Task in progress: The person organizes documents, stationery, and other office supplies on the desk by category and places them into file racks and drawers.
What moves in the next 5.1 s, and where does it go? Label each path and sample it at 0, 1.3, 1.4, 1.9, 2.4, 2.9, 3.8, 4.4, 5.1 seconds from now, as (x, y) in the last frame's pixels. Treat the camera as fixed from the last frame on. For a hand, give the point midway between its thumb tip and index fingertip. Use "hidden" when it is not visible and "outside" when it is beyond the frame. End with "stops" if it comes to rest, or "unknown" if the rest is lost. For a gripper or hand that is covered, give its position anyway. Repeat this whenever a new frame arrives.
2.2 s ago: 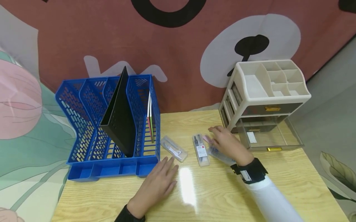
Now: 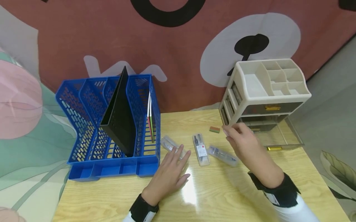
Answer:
pink eraser: (225, 131) (262, 130) (262, 130) (260, 131) (259, 132) (262, 133) stops
right hand: (227, 133) (261, 132) (261, 132) (260, 133) (262, 129) (264, 130) (230, 134) (214, 133) (213, 130)

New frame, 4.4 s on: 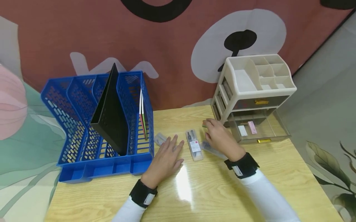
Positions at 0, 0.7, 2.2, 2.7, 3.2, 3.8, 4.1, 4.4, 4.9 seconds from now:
left hand: (185, 151) (185, 153) (183, 158) (187, 160) (196, 162) (206, 160) (206, 159) (206, 158) (203, 158)
right hand: (206, 128) (205, 126) (211, 130) (233, 126) (260, 123) (263, 123) (262, 124) (262, 124) (267, 126)

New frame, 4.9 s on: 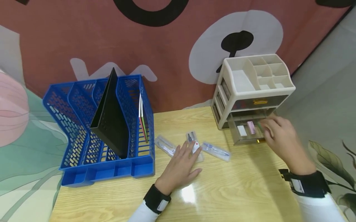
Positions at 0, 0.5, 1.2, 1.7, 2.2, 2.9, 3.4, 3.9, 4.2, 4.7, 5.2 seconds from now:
translucent drawer with gold handle: (257, 129) (257, 129) (259, 129) (258, 129) (257, 125) (255, 120) (252, 116) (250, 114) stops
left hand: (203, 159) (197, 159) (191, 159) unknown
right hand: (266, 126) (281, 135) (276, 140) (271, 140) unknown

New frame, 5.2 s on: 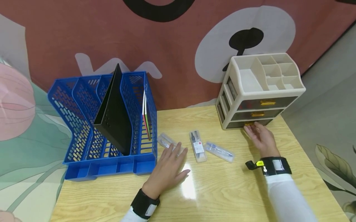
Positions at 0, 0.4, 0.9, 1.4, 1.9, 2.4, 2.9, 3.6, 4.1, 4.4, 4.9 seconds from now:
translucent drawer with gold handle: (249, 124) (249, 124) (251, 126) (254, 131) (256, 135) stops
clear plastic compass case: (169, 142) (169, 142) (169, 142) (169, 142) (169, 142) (169, 142) (169, 142) (169, 142) (171, 140) (172, 140) (179, 143)
left hand: (190, 160) (192, 157) (191, 158) (190, 158) (188, 158) (183, 156) (179, 152) (180, 149) (176, 144) (175, 143) (178, 143)
right hand: (257, 122) (255, 123) (257, 128) (263, 139) (268, 147) (279, 147) (248, 144) (205, 144) (186, 148) stops

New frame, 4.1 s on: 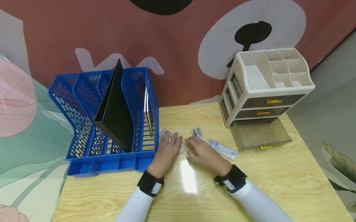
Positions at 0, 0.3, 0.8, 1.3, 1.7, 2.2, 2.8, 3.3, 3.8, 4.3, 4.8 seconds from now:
clear plastic compass case: (173, 141) (174, 140) (181, 143) (188, 139) (189, 139) (191, 142) (200, 144) (224, 138) (248, 135) (258, 133) (256, 130)
left hand: (178, 142) (177, 141) (180, 141) (184, 135) (180, 131) (184, 135) (192, 137) (186, 142) (184, 150) (185, 158) (185, 164)
right hand: (188, 147) (187, 148) (188, 146) (193, 141) (197, 143) (199, 147) (208, 149) (231, 145) (255, 142) (265, 139) (261, 134)

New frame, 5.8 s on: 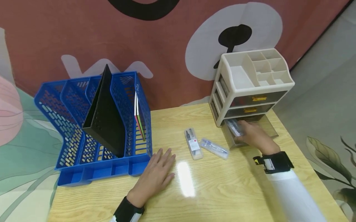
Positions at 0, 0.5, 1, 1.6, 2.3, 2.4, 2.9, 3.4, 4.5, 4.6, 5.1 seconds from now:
clear compass case with white label: (193, 144) (193, 144) (193, 144) (193, 144) (193, 144) (193, 144) (191, 142) (188, 143) (192, 148) (193, 147) (205, 142)
left hand: (176, 166) (176, 167) (175, 167) (173, 163) (177, 155) (178, 154) (180, 151) unknown
right hand: (238, 131) (238, 133) (237, 132) (232, 128) (200, 140) (197, 142) (192, 145) (191, 145) (196, 147) (198, 146) (210, 141)

